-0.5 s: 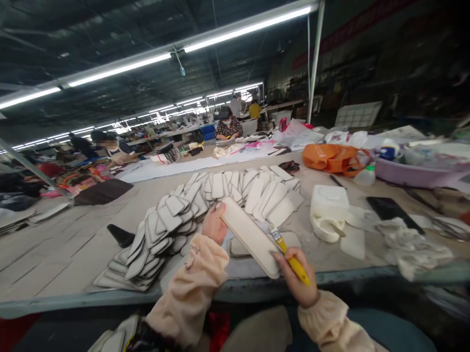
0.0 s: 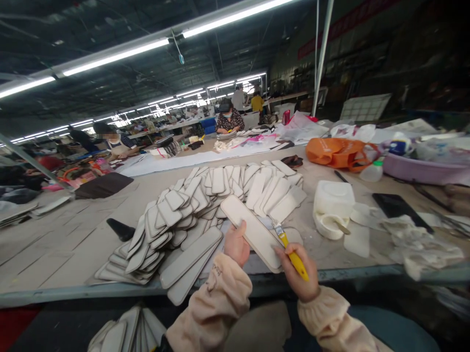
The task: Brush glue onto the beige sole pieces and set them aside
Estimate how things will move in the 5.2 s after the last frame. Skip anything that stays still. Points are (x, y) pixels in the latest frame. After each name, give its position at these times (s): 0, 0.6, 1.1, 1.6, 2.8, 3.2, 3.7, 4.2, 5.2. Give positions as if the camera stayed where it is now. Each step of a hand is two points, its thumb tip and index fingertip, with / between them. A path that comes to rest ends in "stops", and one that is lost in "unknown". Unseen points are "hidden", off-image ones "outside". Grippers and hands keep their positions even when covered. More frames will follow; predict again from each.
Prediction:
yellow-handled glue brush: (292, 255) (287, 256) (288, 258) (288, 257) (282, 244) (305, 237) (374, 231) (341, 227) (330, 228)
beige sole piece with dark edge: (252, 233) (249, 233) (250, 234) (249, 233) (219, 187) stops
left hand: (247, 219)/(246, 217) (239, 219)/(239, 217) (224, 208)/(229, 208) (223, 205)/(228, 203) unknown
right hand: (278, 252)/(288, 256) (274, 254)/(283, 257) (276, 256)/(282, 258) (276, 256)/(285, 259) (276, 247)/(279, 249) (295, 239)/(296, 233) (372, 223)/(359, 223) (330, 222)/(331, 222) (327, 223)/(318, 227)

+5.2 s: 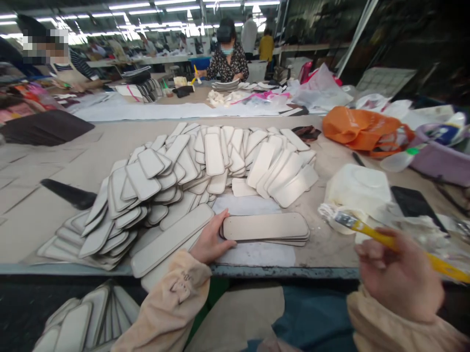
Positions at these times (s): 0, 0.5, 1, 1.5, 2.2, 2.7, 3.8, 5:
yellow-handled glue brush: (382, 238) (256, 229) (303, 227) (291, 232) (328, 232) (324, 228) (423, 241) (412, 240)
left hand: (234, 242)/(228, 210) (235, 244)/(227, 208) (234, 242)/(228, 209) (236, 244)/(228, 208) (235, 241)/(228, 210) (234, 239)/(227, 212) (289, 198)/(280, 192) (278, 184)/(276, 184)
right hand: (377, 230)/(358, 232) (259, 221)/(252, 225) (305, 219)/(296, 222) (294, 225)/(283, 227) (325, 222)/(314, 227) (327, 220)/(316, 224) (439, 238)/(404, 228) (426, 234)/(390, 227)

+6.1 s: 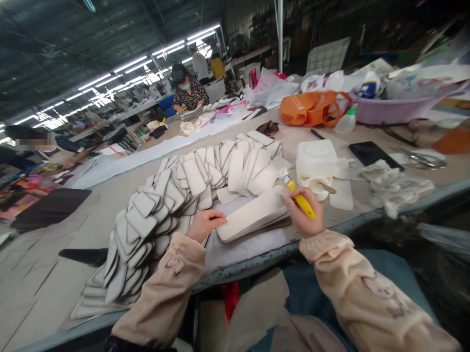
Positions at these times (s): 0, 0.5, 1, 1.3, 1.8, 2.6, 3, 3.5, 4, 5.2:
yellow-handled glue brush: (297, 196) (287, 202) (287, 202) (288, 202) (288, 203) (289, 200) (264, 219) (283, 208) (282, 209) (290, 206)
beige sole piece with dark edge: (256, 225) (256, 225) (256, 225) (256, 225) (256, 225) (256, 225) (256, 225) (256, 225) (251, 220) (243, 217)
left hand: (228, 220)/(227, 219) (227, 221)/(225, 219) (224, 246)/(224, 237) (225, 245)/(227, 239) (225, 245)/(227, 238) (225, 245)/(227, 236) (225, 245)/(228, 237) (225, 245)/(227, 237) (224, 232)/(219, 227) (215, 193)/(212, 189)
right hand: (285, 198)/(293, 197) (278, 205)/(281, 200) (278, 205)/(282, 200) (278, 205)/(282, 200) (280, 205)/(282, 200) (282, 204)/(283, 199) (261, 221)/(259, 219) (276, 212)/(275, 210) (276, 213)/(276, 210) (277, 218)/(284, 208)

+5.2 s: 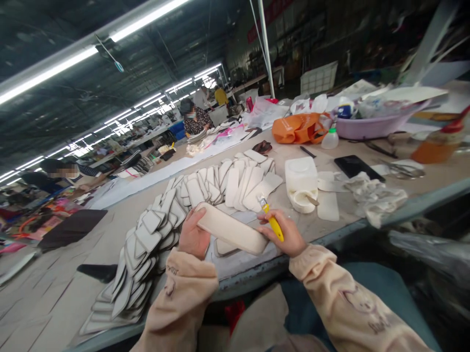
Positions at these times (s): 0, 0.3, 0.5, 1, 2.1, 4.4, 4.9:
yellow-handled glue brush: (271, 218) (275, 224) (276, 226) (271, 229) (263, 232) hidden hidden
beige sole piece with dark edge: (231, 230) (238, 223) (241, 225) (237, 228) (224, 230) (167, 328) hidden
thin cream liner strip: (231, 229) (238, 223) (241, 225) (236, 229) (222, 231) (159, 337) hidden
left hand: (205, 209)/(203, 206) (213, 203)/(211, 200) (231, 216)/(227, 213) (231, 219)/(228, 217) (216, 220)/(213, 219) (155, 308)/(158, 304) unknown
right hand: (260, 230)/(267, 220) (262, 229)/(271, 227) (261, 229)/(271, 225) (258, 233)/(266, 228) (251, 242)/(259, 234) unknown

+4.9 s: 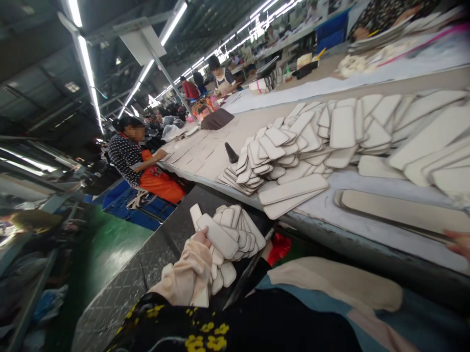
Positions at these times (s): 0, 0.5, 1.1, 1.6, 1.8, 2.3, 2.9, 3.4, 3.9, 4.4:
yellow-handled glue brush: hidden outside (436, 204) (423, 204) outside outside outside outside outside (429, 225)

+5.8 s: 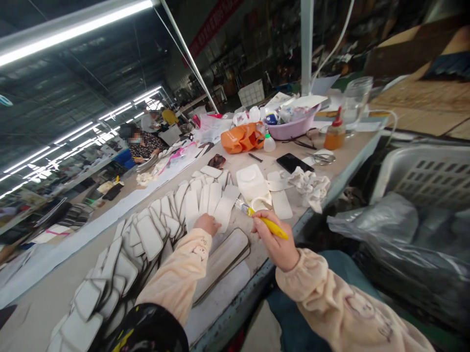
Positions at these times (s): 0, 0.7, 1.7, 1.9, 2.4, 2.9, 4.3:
yellow-handled glue brush: (263, 220) (260, 223) (241, 236) (239, 239) (242, 238) (242, 236) (243, 235)
thin cream liner strip: (225, 208) (221, 206) (208, 263) (210, 264) stops
left hand: (219, 224)/(214, 223) (209, 221)/(209, 221) (183, 291)/(185, 284) (187, 285)/(184, 279) (180, 293)/(181, 289) (192, 308)/(194, 299) (194, 307)/(195, 295)
right hand: (257, 221)/(254, 221) (255, 228)/(251, 223) (231, 245)/(235, 239) (234, 247)/(235, 239) (237, 246)/(237, 238) (238, 245)/(237, 236) (242, 241)/(240, 236)

